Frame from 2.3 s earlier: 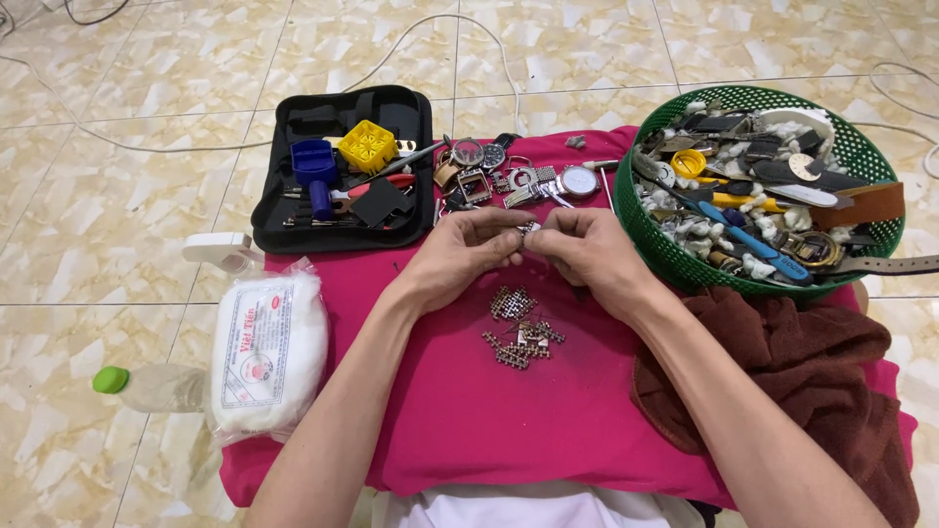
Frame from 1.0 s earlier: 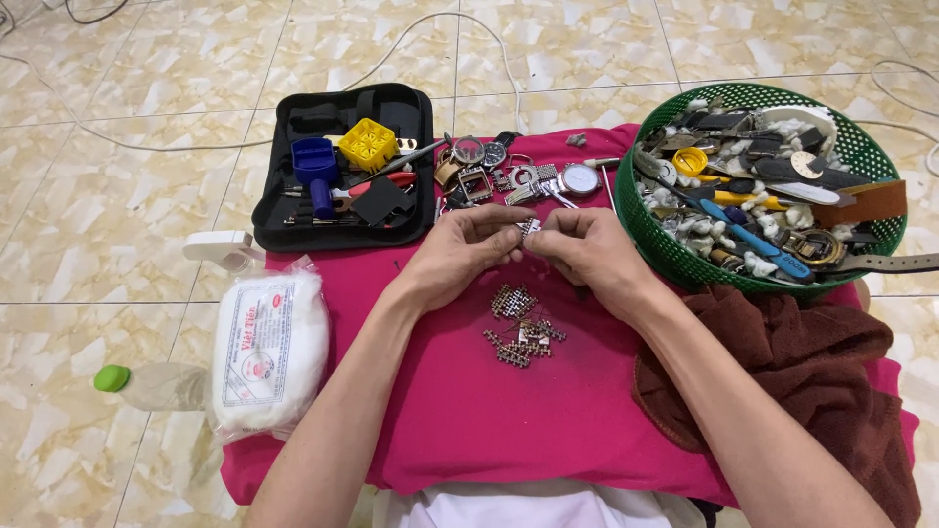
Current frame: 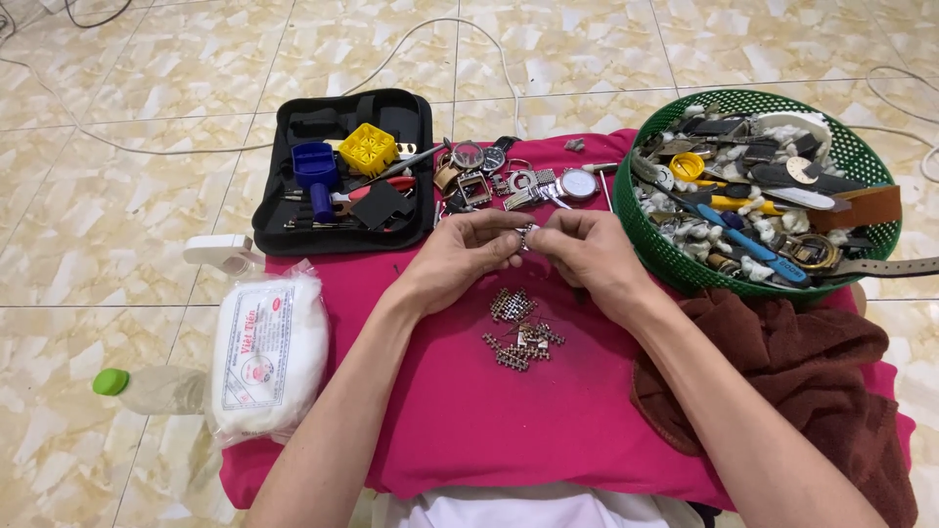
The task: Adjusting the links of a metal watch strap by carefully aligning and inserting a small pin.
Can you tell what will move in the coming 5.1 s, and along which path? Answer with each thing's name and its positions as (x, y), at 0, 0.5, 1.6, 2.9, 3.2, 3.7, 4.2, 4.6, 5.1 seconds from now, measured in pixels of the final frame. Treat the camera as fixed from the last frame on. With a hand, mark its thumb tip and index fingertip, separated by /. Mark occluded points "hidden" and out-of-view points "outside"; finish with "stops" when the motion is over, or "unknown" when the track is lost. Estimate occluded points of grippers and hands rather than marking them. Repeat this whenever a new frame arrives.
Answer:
short silver watch strap segment: (525, 235) (524, 235) (527, 230) (521, 224) (519, 220) (517, 217) (518, 219) stops
left hand: (518, 241)/(527, 218) (518, 241)/(528, 217) (519, 240)/(529, 214) (514, 232)/(516, 205) stops

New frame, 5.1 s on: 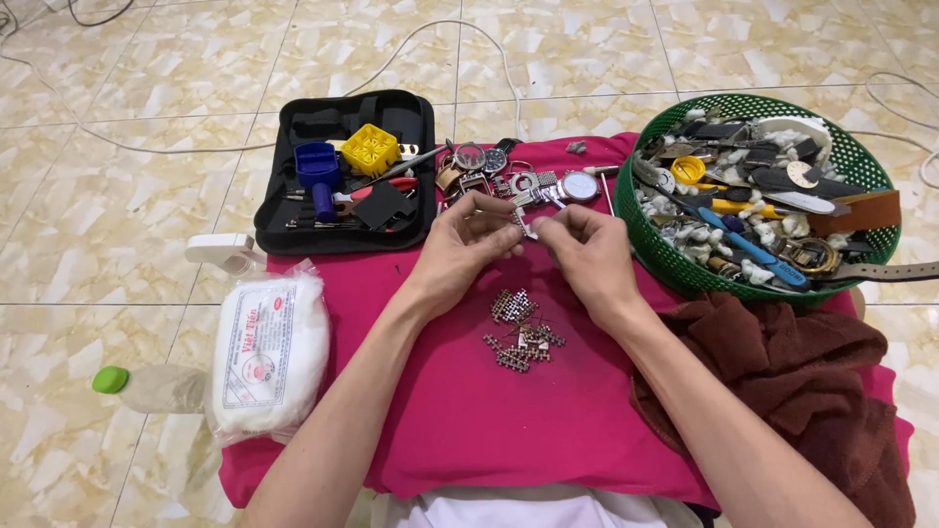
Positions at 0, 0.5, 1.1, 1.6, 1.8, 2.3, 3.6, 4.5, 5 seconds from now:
right hand: (535, 224)/(539, 244) (529, 230)/(537, 251) (533, 228)/(540, 250) (531, 230)/(540, 253) (531, 229)/(540, 252) (524, 239)/(537, 257) (521, 239)/(534, 260) (522, 239)/(532, 259) (530, 229)/(538, 252)

